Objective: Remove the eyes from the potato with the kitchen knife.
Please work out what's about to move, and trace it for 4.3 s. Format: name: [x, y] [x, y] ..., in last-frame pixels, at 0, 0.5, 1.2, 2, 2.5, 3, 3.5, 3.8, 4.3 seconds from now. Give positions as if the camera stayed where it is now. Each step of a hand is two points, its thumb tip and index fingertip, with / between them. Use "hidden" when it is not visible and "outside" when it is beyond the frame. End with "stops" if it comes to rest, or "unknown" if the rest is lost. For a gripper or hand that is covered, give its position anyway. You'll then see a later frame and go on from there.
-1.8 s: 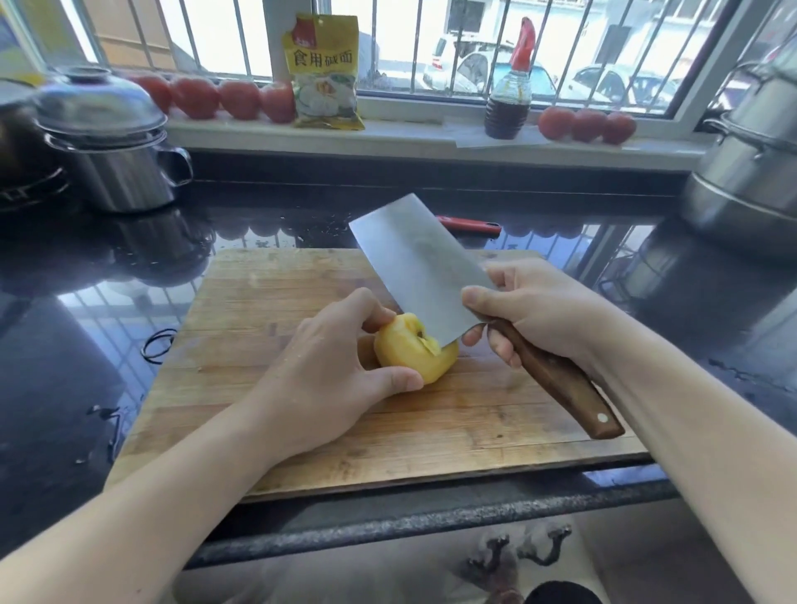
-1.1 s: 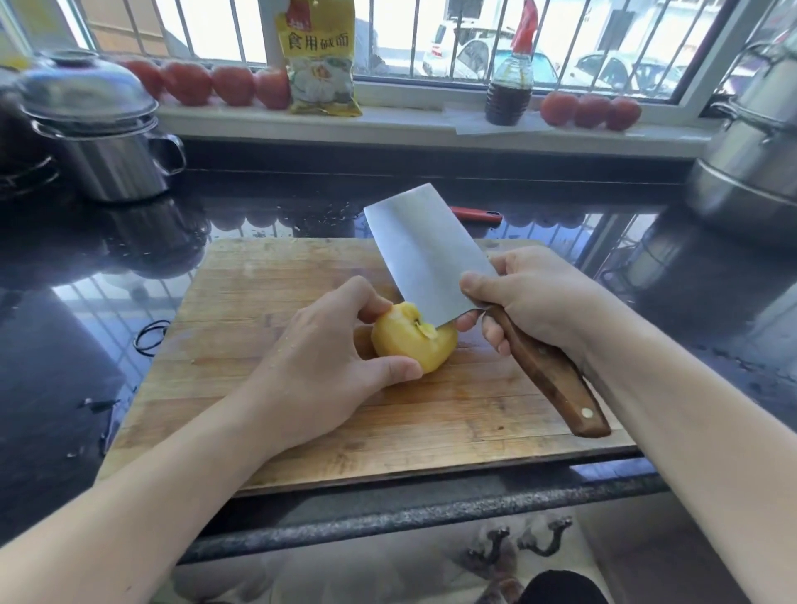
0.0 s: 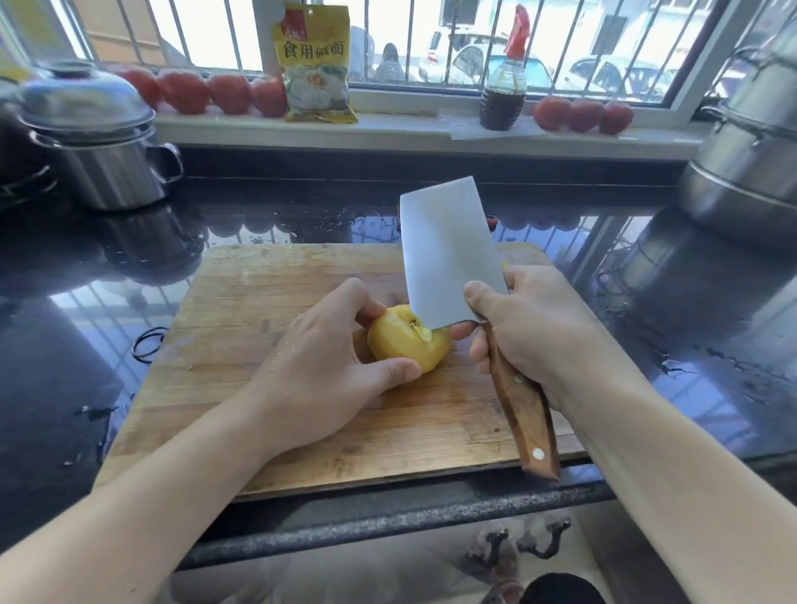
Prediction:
cleaver with wooden handle: [467, 289] [471, 294] [469, 297] [460, 297] [482, 287] [518, 283] [535, 283] [625, 277] [626, 268]
small potato scrap: hidden hidden hidden hidden hidden hidden [413, 302] [505, 236] hidden
left hand: [418, 370]/[385, 323] [424, 370]/[389, 325] [438, 367]/[387, 321] [439, 354]/[404, 304] [433, 339]/[420, 290] [408, 334]/[427, 330] [402, 299]/[412, 302] [492, 242]/[492, 236] [422, 216]/[429, 214]
right hand: [473, 274]/[463, 281] [473, 282]/[463, 297] [474, 286]/[464, 300] [464, 288]/[456, 300] [487, 279]/[471, 287] [527, 269]/[510, 274] [547, 269]/[531, 280] [631, 267]/[616, 276] [635, 256]/[619, 264]

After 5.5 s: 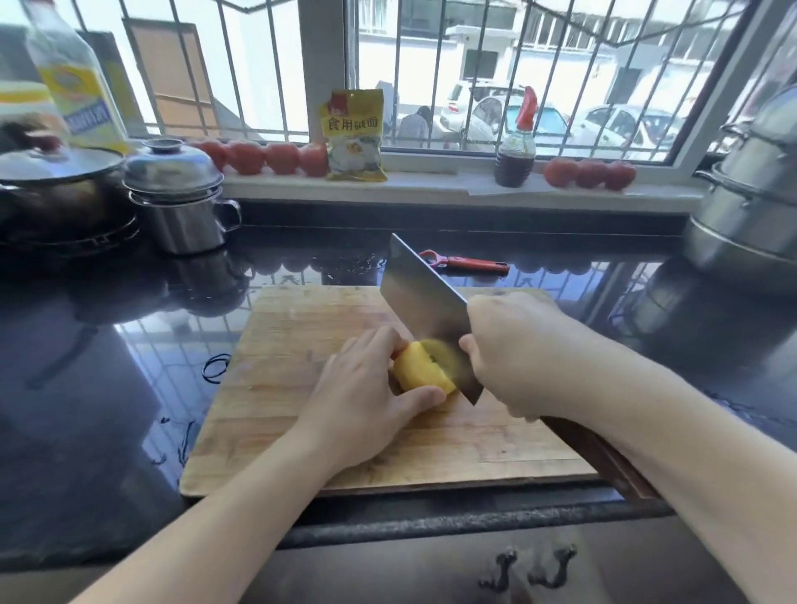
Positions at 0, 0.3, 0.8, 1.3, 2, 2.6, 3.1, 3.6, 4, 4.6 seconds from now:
cleaver with wooden handle: [453, 341] [453, 334] [452, 337] [442, 314] [445, 303] [419, 282] [406, 292] [394, 286] [381, 286] [386, 281]
peeled potato: [423, 370] [428, 369] [430, 370] [425, 350] [425, 344] [403, 321] [401, 339] [390, 336] [388, 337] [383, 330]
left hand: [443, 390]/[412, 360] [444, 389]/[415, 348] [439, 400]/[418, 360] [420, 362]/[387, 361] [435, 361]/[422, 326] [416, 322]/[399, 314] [398, 323]/[381, 337] [376, 312]/[375, 312] [390, 360]/[386, 319] [391, 338]/[376, 307]
right hand: [468, 343]/[483, 351] [475, 351]/[480, 343] [473, 353]/[476, 361] [466, 324]/[467, 327] [471, 331]/[463, 313] [440, 295]/[440, 298] [426, 311]/[436, 318] [420, 306]/[418, 306] [404, 297]/[407, 308] [412, 294]/[410, 296]

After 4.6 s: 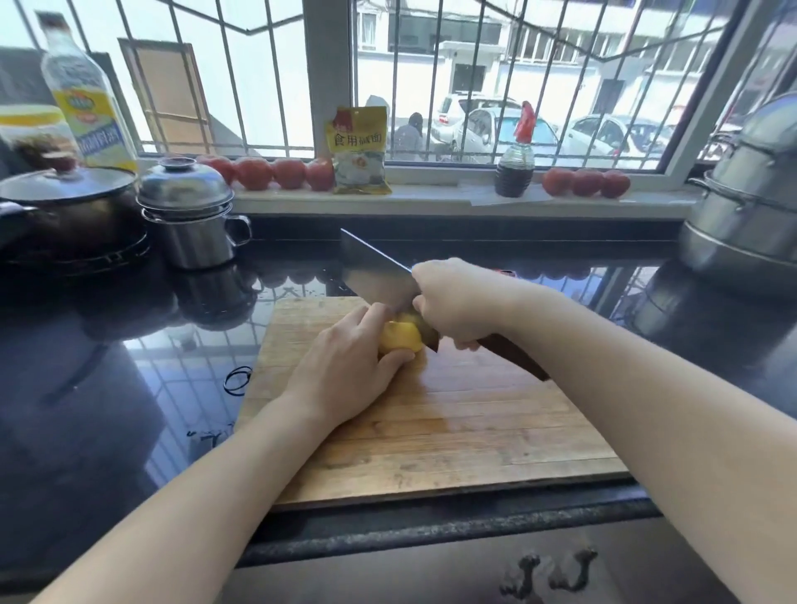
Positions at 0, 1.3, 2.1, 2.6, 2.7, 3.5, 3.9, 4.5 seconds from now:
cleaver with wooden handle: [403, 291] [373, 269] [449, 335] [457, 354] [460, 359] [475, 384] [557, 343] [525, 364]
peeled potato: [401, 339] [385, 328] [386, 327] [384, 327] [383, 328] [380, 327] [393, 324] [398, 389]
left hand: [410, 347]/[394, 316] [380, 310]/[365, 335] [382, 307]/[372, 332] [363, 305]/[361, 311] [363, 305]/[365, 307] [366, 301]/[362, 322] [401, 354]/[385, 315] [399, 432]/[391, 379]
right hand: [430, 303]/[427, 305] [401, 285]/[397, 282] [479, 357]/[483, 346] [481, 359]/[484, 367] [483, 368]/[487, 371] [501, 401]/[497, 393] [579, 342]/[577, 357] [546, 365]/[535, 374]

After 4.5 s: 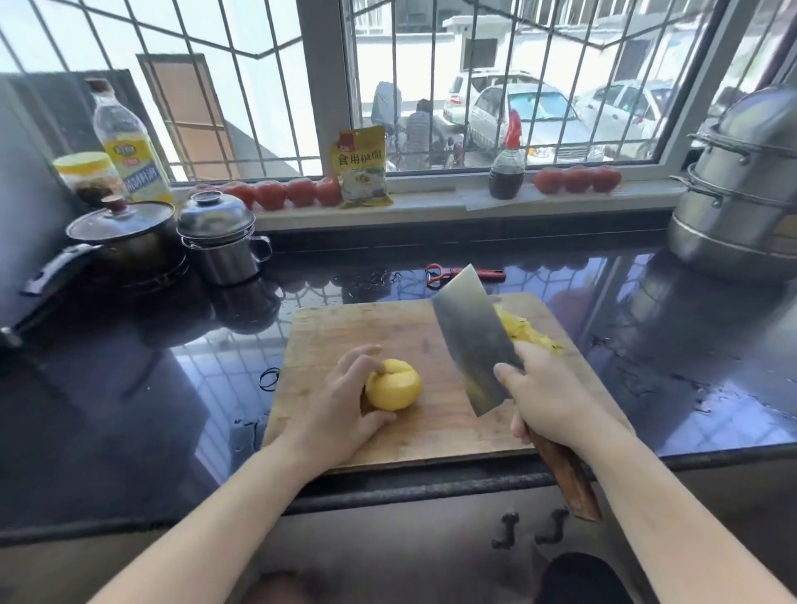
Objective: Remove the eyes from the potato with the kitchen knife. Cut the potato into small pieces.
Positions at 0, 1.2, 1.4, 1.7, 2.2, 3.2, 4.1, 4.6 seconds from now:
cleaver with wooden handle: [491, 361] [477, 330] [457, 325] [430, 334] [420, 345] [426, 355] [418, 352] [407, 345]
peeled potato: [392, 384] [405, 365] [405, 367] [402, 365] [401, 364] [403, 366] [406, 370] [404, 372]
left hand: [395, 417]/[387, 376] [376, 372]/[369, 361] [394, 360]/[381, 367] [395, 360]/[381, 362] [391, 360]/[381, 364] [393, 360]/[391, 351] [393, 365]/[389, 355] [392, 367]/[388, 359]
right hand: [506, 362]/[499, 369] [501, 347]/[500, 354] [485, 344]/[475, 349] [464, 346]/[458, 358] [457, 364]/[458, 376] [472, 406]/[460, 379] [473, 409]/[455, 373] [473, 396]/[449, 380]

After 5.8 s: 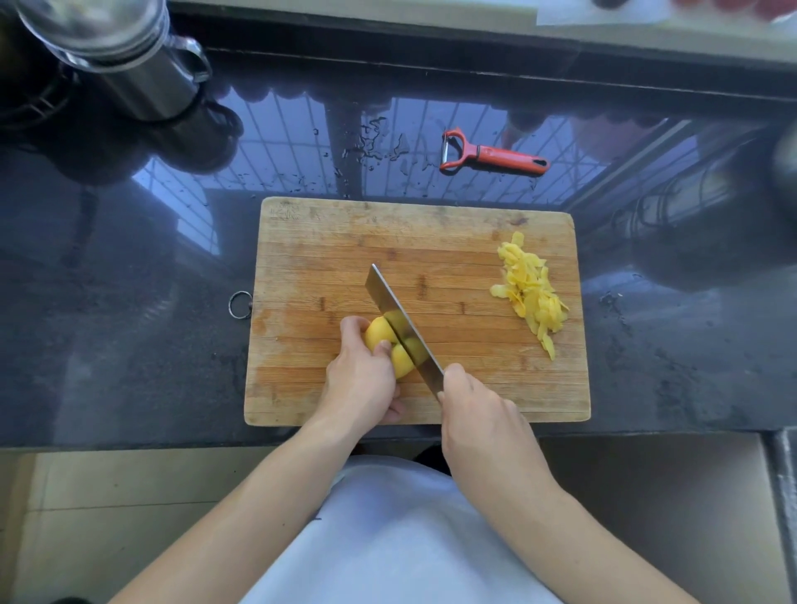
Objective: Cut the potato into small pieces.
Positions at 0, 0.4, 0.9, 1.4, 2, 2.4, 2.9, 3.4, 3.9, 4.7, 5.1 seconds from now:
cleaver with wooden handle: [415, 345] [417, 349] [426, 335] [547, 334] [542, 349] [543, 346] [519, 343] [462, 355] [418, 363] [424, 361] [416, 358]
peeled potato: [391, 346] [394, 346] [383, 355] [388, 356] [395, 358] [395, 358] [412, 347] [400, 352] stops
potato chunk: hidden hidden hidden hidden [455, 298] [414, 255] [403, 264] stops
left hand: [381, 334]/[375, 324] [377, 335]/[372, 321] [373, 346]/[368, 325] [429, 334]/[450, 307] [456, 326]/[474, 290] [407, 280]/[422, 268] [397, 365]/[416, 330] [390, 358]/[380, 375] [400, 349]/[407, 373] [399, 352]/[409, 364] [401, 361]/[416, 369]
right hand: [454, 395]/[452, 405] [448, 398]/[450, 405] [452, 365]/[460, 381] [557, 368]/[565, 396] [557, 382]/[572, 412] [559, 378]/[570, 407] [539, 376]/[542, 399] [492, 394]/[504, 421] [483, 441]/[469, 424] [501, 436]/[480, 427] [497, 424]/[472, 420]

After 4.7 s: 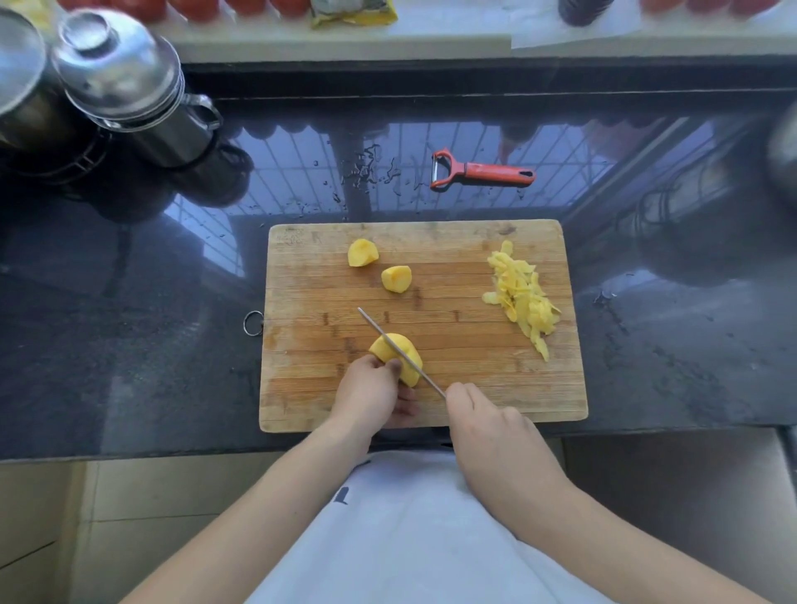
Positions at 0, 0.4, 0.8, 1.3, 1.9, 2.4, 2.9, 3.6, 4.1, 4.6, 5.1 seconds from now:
cleaver with wooden handle: [415, 366] [406, 364] [396, 371] [393, 366] [396, 371] [392, 356] [391, 365] [384, 361] [391, 365] [394, 370] [436, 344]
left hand: [395, 359]/[406, 371] [397, 368]/[412, 375] [401, 373]/[422, 377] [398, 374]/[421, 379] [402, 372]/[423, 377] [398, 374]/[422, 377] [401, 372]/[423, 379] [406, 372]/[421, 375] [411, 369]/[424, 372] [400, 370]/[422, 374] [393, 351]/[386, 370]
right hand: [490, 434]/[467, 426] [483, 422]/[459, 420] [470, 418]/[451, 429] [467, 435]/[449, 425] [469, 440]/[453, 430] [456, 404]/[443, 412] [466, 436]/[445, 426] [455, 411]/[438, 408] [459, 426]/[437, 392] [461, 438]/[439, 401] [467, 390]/[450, 377]

